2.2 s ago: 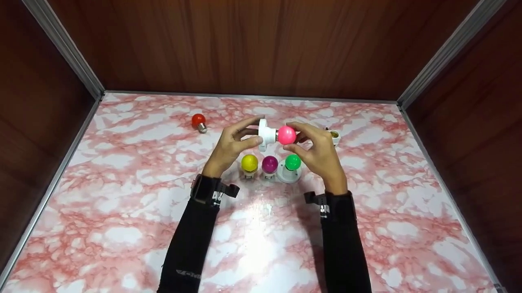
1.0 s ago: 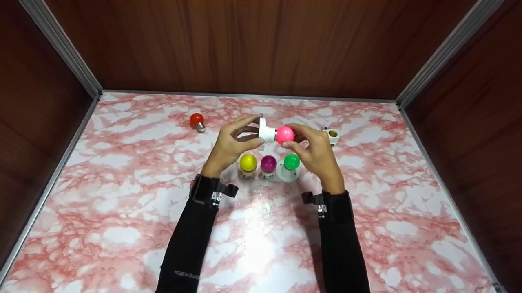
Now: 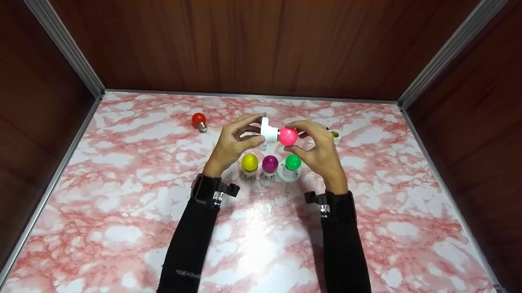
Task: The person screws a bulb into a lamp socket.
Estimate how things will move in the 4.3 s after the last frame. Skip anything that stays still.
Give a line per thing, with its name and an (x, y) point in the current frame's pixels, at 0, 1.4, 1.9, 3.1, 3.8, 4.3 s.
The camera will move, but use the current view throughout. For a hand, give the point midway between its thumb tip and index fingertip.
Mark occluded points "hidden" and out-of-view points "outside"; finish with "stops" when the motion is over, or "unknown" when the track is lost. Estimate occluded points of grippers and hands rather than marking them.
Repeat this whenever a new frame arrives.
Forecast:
pink light bulb: (288, 136) (286, 135) (285, 136) (284, 135) (282, 134) (274, 126)
round white lamp socket: (268, 133) (266, 130) (266, 132) (266, 132) (263, 135) (255, 137)
left hand: (268, 124) (268, 123) (270, 127) (269, 127) (271, 132) (263, 134)

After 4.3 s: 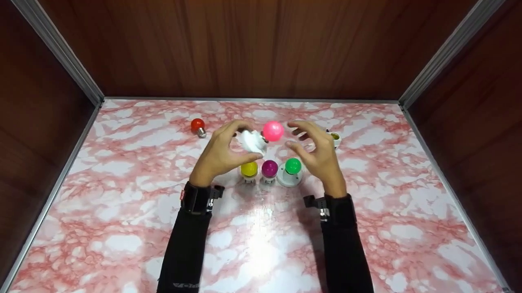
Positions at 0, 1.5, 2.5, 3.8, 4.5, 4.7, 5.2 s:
pink light bulb: (272, 131) (230, 163) (229, 167) stops
round white lamp socket: (254, 142) (230, 175) stops
red light bulb: (197, 127) (197, 127) (197, 127) (201, 130) (199, 128) (200, 117) (234, 115)
white plug-in socket with red switch: (334, 139) (327, 144) (331, 146) (333, 140) (328, 133) (327, 120) (286, 122)
left hand: (261, 140) (235, 169) (216, 147) (206, 127) (205, 125) (208, 114) (237, 114)
right hand: (293, 131) (331, 143) (336, 143) (334, 134) (333, 126) (331, 117) (296, 120)

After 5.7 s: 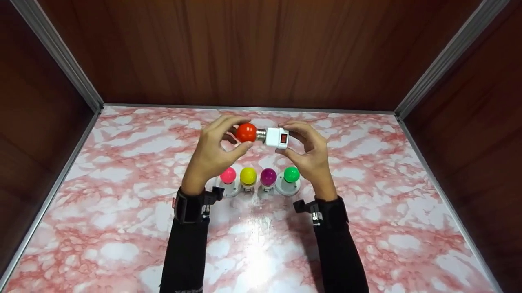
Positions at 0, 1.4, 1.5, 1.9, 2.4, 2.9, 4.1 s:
red light bulb: (248, 133) (256, 136) (256, 137) (257, 134) stops

